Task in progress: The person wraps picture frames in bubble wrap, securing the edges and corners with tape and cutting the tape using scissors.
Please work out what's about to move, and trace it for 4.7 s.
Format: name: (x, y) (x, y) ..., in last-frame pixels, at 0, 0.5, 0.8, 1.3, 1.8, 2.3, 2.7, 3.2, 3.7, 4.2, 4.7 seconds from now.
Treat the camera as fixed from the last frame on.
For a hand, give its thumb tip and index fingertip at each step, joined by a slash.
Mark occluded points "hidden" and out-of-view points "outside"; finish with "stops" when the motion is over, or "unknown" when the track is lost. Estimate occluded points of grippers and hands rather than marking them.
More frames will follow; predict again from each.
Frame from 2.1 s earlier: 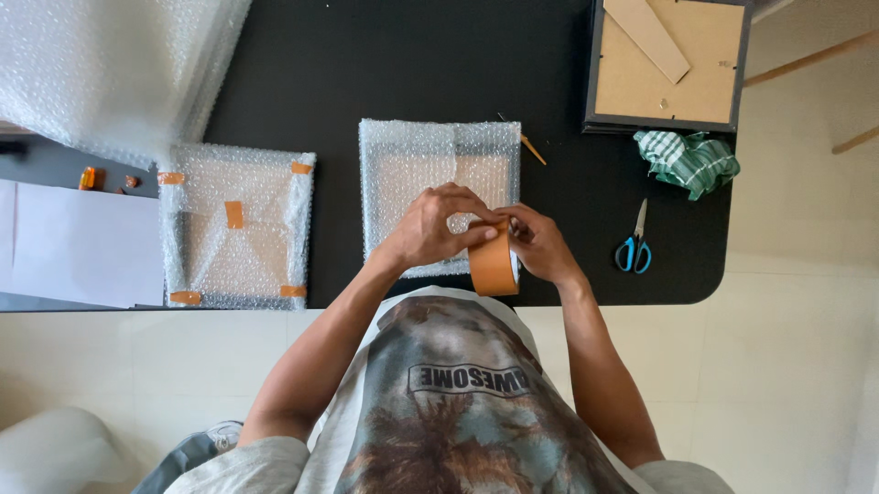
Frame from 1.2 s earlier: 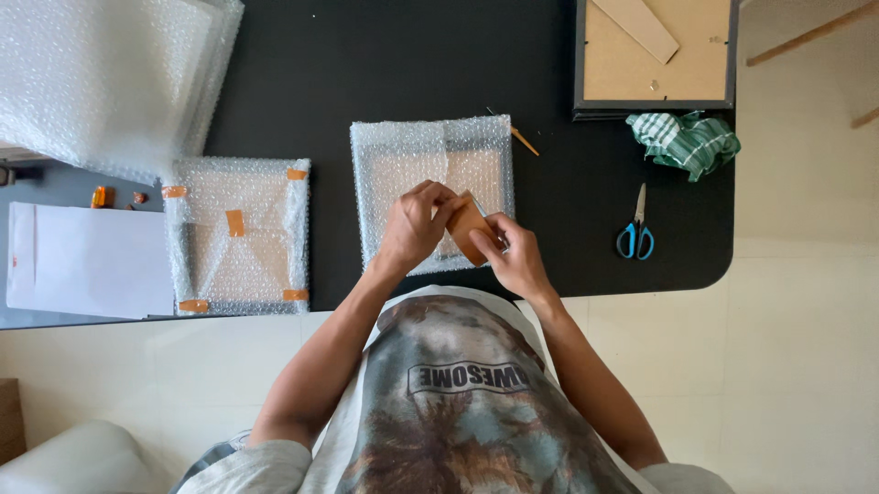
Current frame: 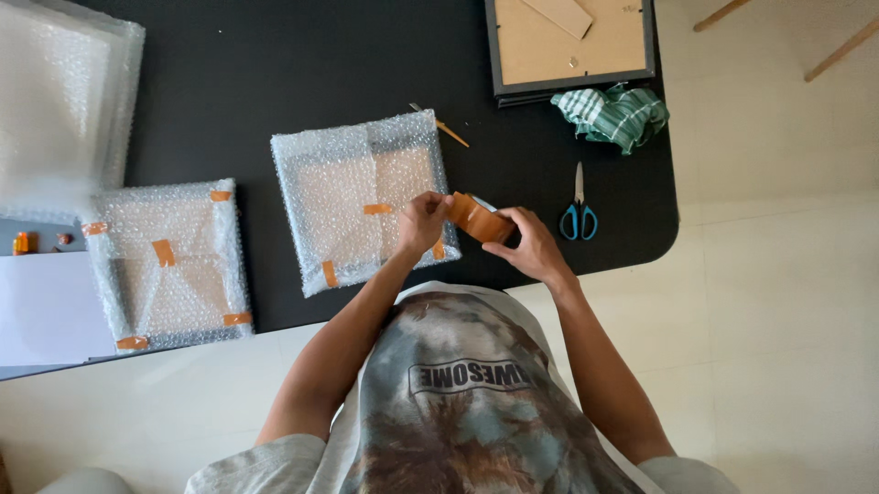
roll of brown tape: (486, 222) (496, 219) (503, 214) stops
blue-handled scissors: (578, 207) (578, 207) (578, 207) (577, 214) (508, 273) (485, 258) (479, 249) (479, 241) (480, 240) (479, 245) (477, 250)
left hand: (453, 198)/(450, 202) (457, 201)/(458, 208) (465, 195)/(463, 204) stops
right hand: (485, 250)/(497, 216) (506, 245)/(507, 205) (509, 244)/(517, 195) (568, 236)/(587, 231) (508, 290)/(490, 282) (489, 256)/(467, 271) (483, 252)/(461, 263) (484, 241)/(460, 255) (480, 242)/(463, 258) (488, 247)/(461, 259) (481, 251)/(461, 267)

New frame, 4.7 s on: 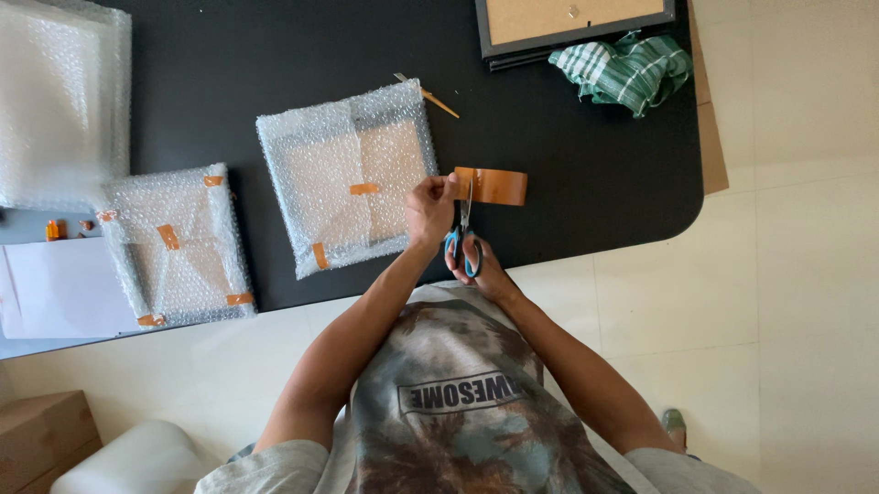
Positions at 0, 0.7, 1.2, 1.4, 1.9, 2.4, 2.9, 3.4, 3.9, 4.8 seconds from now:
roll of brown tape: (500, 187) (502, 186) (500, 186) (501, 186) (501, 186) (500, 187) (506, 189) (534, 185) (527, 186) (506, 173)
blue-handled scissors: (464, 231) (465, 231) (465, 218) (466, 215) (466, 211) (465, 210) (487, 229) (596, 175) (587, 176) (581, 175)
short strip of brown tape: hidden hidden hidden hidden hidden hidden (460, 184) (503, 182) (491, 178) (452, 209)
left hand: (456, 174)/(455, 182) (456, 175)/(456, 182) (457, 175)/(456, 182) (457, 174)/(456, 184) (457, 174)/(455, 183) (455, 174)/(454, 183) (454, 174)/(453, 182) (502, 175)/(502, 178) (493, 168)/(492, 173) (456, 197)/(459, 206)
right hand: (465, 232)/(448, 249) (465, 230)/(451, 249) (469, 217)/(448, 238) (468, 213)/(449, 236) (468, 210)/(447, 232) (462, 213)/(451, 234) (490, 230)/(470, 250) (594, 178)/(572, 180) (574, 195)/(584, 208) (462, 192)/(451, 192)

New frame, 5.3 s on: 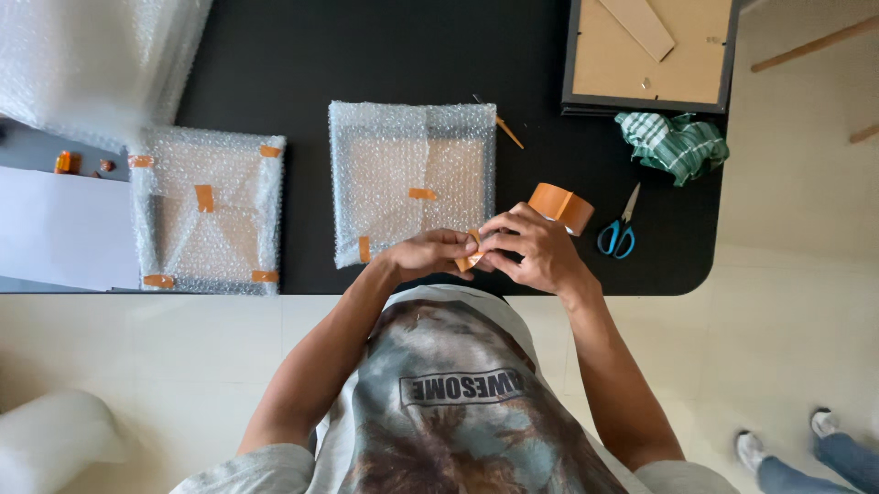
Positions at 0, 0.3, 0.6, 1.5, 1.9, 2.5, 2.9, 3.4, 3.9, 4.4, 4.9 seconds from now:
short strip of brown tape: (468, 251) (425, 244) (449, 184) (339, 68) (341, 75) (338, 117) (347, 151) (357, 145) (350, 154) (349, 160) (349, 163)
left hand: (483, 245)/(485, 258) (411, 195)/(434, 237) (350, 148)/(334, 139) (351, 141)/(341, 133) (347, 141)/(348, 134) (346, 157)/(340, 152) (336, 162)/(337, 163) (331, 171)/(340, 156) (331, 171)/(341, 161) (325, 163)/(334, 160) (331, 162)/(339, 157)
right hand: (485, 249)/(486, 253) (437, 246)/(438, 248) (445, 216)/(455, 199) (363, 135)/(337, 72) (364, 134)/(340, 84) (362, 132)/(336, 113) (358, 173)/(342, 147) (348, 150)/(354, 156) (343, 158)/(347, 170) (347, 164)/(348, 174) (346, 167)/(348, 178)

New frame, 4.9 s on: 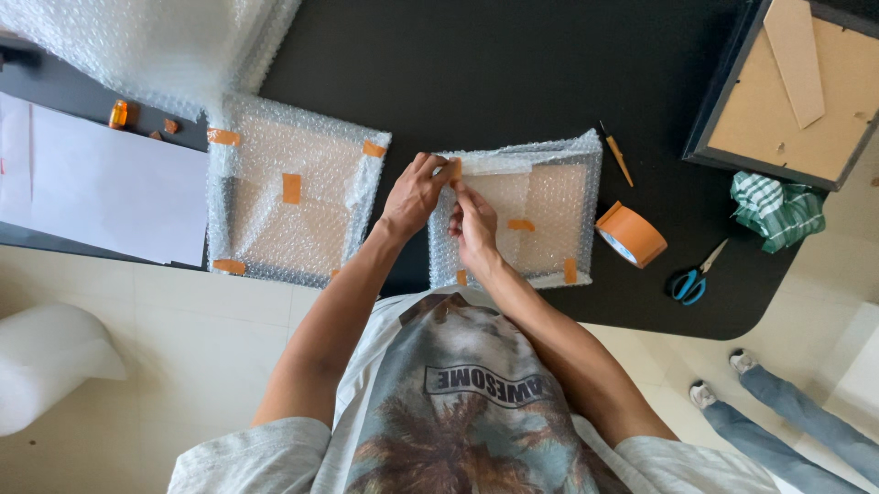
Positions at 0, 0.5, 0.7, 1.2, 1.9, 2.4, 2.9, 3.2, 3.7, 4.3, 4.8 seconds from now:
roll of brown tape: (632, 235) (632, 235) (632, 235) (632, 235) (632, 235) (632, 235) (632, 235) (632, 235) (654, 247) (668, 266) (668, 268)
left hand: (446, 175)/(455, 170) (450, 177)/(454, 169) (453, 176)/(454, 169) (452, 180)/(453, 170) (451, 186)/(457, 158) (445, 200)/(460, 170) (462, 215)/(467, 189) (521, 218)/(527, 203) (630, 225)/(601, 205) (651, 239)/(636, 240) (630, 233)/(620, 232)
right hand: (458, 182)/(453, 189) (456, 190)/(452, 185) (454, 191)/(451, 189) (459, 227)/(460, 211) (466, 224)/(458, 183) (471, 231)/(460, 189) (537, 230)/(545, 197) (665, 251)/(696, 227) (652, 270)/(680, 240) (660, 286)/(691, 258) (669, 292)/(694, 261)

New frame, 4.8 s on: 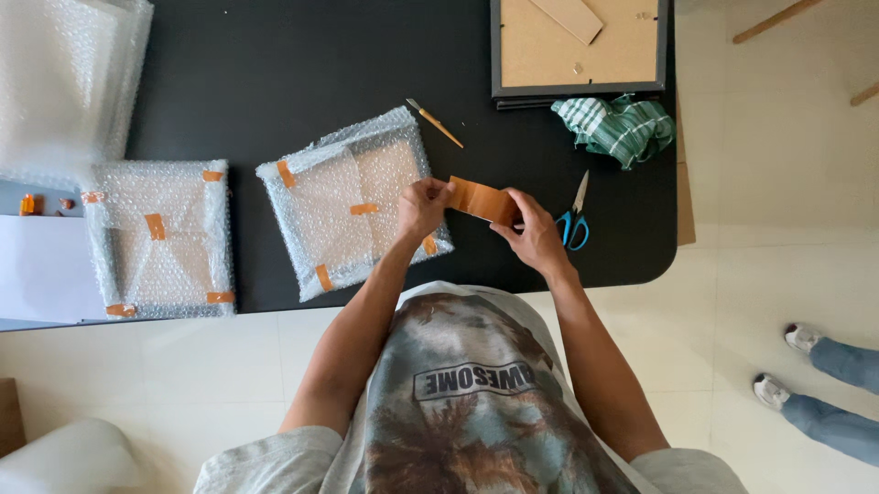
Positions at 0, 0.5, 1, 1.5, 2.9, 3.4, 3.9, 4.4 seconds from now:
roll of brown tape: (490, 204) (498, 207) (503, 208) (508, 208) stops
blue-handled scissors: (575, 214) (575, 214) (569, 232) (474, 266) (475, 237) (478, 239) stops
left hand: (454, 186)/(450, 189) (462, 187)/(458, 191) (469, 187)/(460, 189) (472, 186)/(467, 193) (476, 194)/(469, 200) stops
right hand: (491, 225)/(504, 188) (516, 238)/(530, 184) (562, 248)/(580, 237) (473, 285)/(465, 264) (477, 233)/(459, 230) (478, 235)/(461, 234) (473, 241)/(462, 236) (487, 241)/(459, 239)

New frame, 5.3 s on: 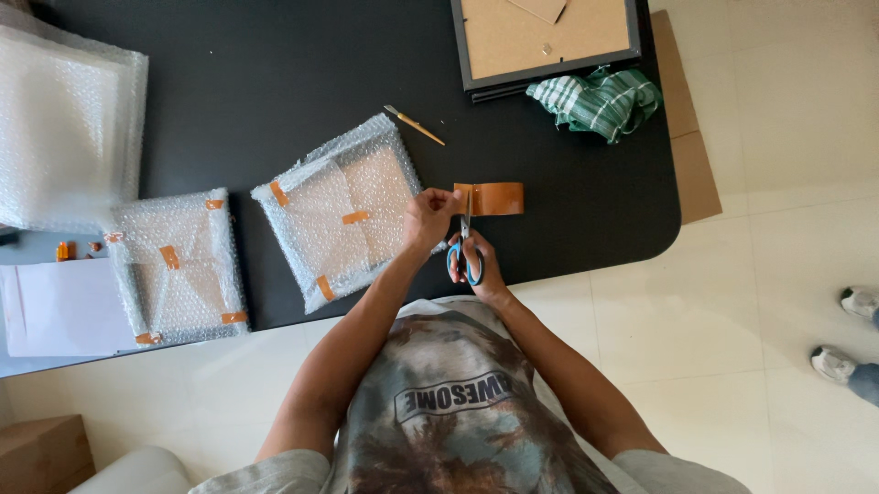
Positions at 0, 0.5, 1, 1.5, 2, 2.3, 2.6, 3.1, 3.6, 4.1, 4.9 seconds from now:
blue-handled scissors: (466, 240) (465, 232) (465, 225) (463, 220) (501, 251) (565, 215) (540, 197) (500, 174) stops
short strip of brown tape: hidden hidden hidden hidden (463, 195) (460, 197) (459, 197) (448, 200) (439, 190) (450, 198) (464, 222)
left hand: (463, 192)/(456, 200) (461, 192)/(456, 199) (463, 191)/(456, 199) (464, 191)/(458, 199) (473, 188)/(466, 197) (464, 189)/(459, 196) (462, 189)/(457, 197) (447, 192)/(446, 197) (434, 181)/(439, 187) (455, 195)/(444, 190) (449, 236)/(464, 238)
right hand: (466, 234)/(449, 240) (467, 226)/(448, 233) (463, 224)/(450, 231) (458, 223)/(451, 231) (487, 268)/(512, 263) (556, 231)/(571, 237) (545, 221)/(552, 213) (509, 228)/(517, 169) (503, 213)/(517, 196) (510, 187)/(519, 185) (462, 220)/(457, 226)

